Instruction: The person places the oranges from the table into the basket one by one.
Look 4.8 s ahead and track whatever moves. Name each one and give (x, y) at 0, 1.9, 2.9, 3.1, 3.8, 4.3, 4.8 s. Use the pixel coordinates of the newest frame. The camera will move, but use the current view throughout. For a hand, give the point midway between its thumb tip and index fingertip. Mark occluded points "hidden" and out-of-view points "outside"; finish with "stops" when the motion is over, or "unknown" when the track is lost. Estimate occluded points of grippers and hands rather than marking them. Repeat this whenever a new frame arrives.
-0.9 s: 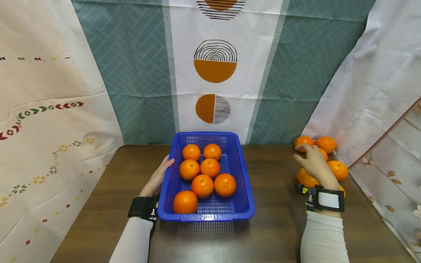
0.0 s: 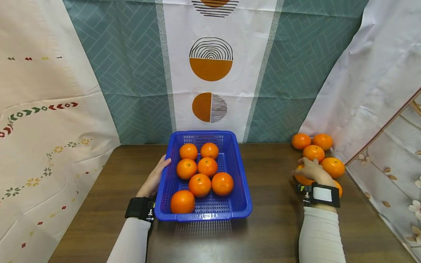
yellowish orange: (303, 175) (280, 151) (259, 150) (255, 151) (237, 155) (221, 168) (211, 180)
right hand: (296, 169) (271, 150) (250, 149) (247, 149) (228, 156) (211, 171) (202, 185)

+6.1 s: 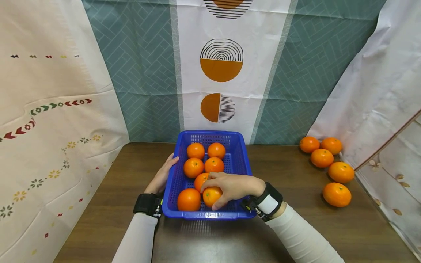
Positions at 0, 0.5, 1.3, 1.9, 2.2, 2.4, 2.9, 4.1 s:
yellowish orange: (213, 197) (215, 200) (220, 201) stops
right hand: (205, 202) (205, 202) (206, 191) (221, 165) (235, 156) (244, 152) (282, 143) (335, 174)

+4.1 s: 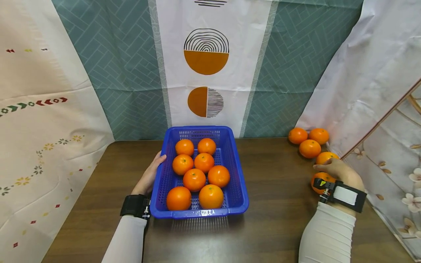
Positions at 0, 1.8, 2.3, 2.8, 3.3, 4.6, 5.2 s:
orange: (322, 183) hidden (285, 152) (278, 149) (274, 145) (240, 133) (217, 136)

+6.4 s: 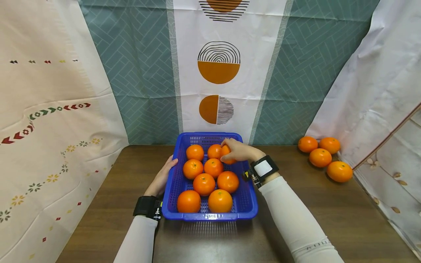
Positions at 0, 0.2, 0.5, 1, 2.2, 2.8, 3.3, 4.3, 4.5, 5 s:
right hand: (219, 154) (219, 158) (219, 159) (218, 156) (215, 153) (216, 151) (220, 142) (258, 126) (264, 126) (279, 131)

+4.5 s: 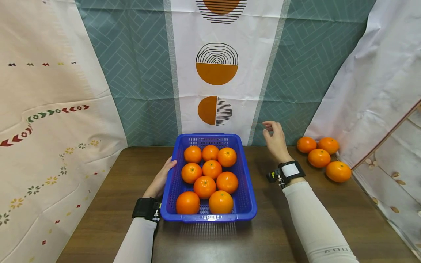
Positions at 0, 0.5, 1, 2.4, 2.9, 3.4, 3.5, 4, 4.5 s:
orange: (306, 145) (306, 145) (306, 145) (306, 145) (304, 144) (301, 143) (301, 143) (300, 142) (297, 139)
right hand: (263, 127) (278, 131) (292, 130) (302, 136) (298, 141) (297, 143) (297, 144) (296, 144) (292, 140)

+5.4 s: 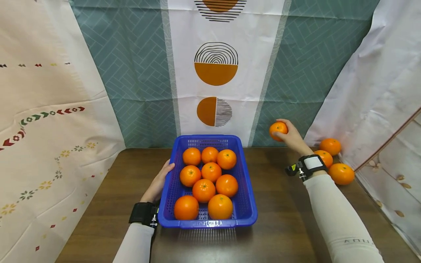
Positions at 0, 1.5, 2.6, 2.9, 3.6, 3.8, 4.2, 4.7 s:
orange: (278, 131) (239, 122) (208, 144) (206, 149) (201, 155) (201, 155) stops
right hand: (275, 126) (232, 117) (201, 142) (198, 149) (193, 155) stops

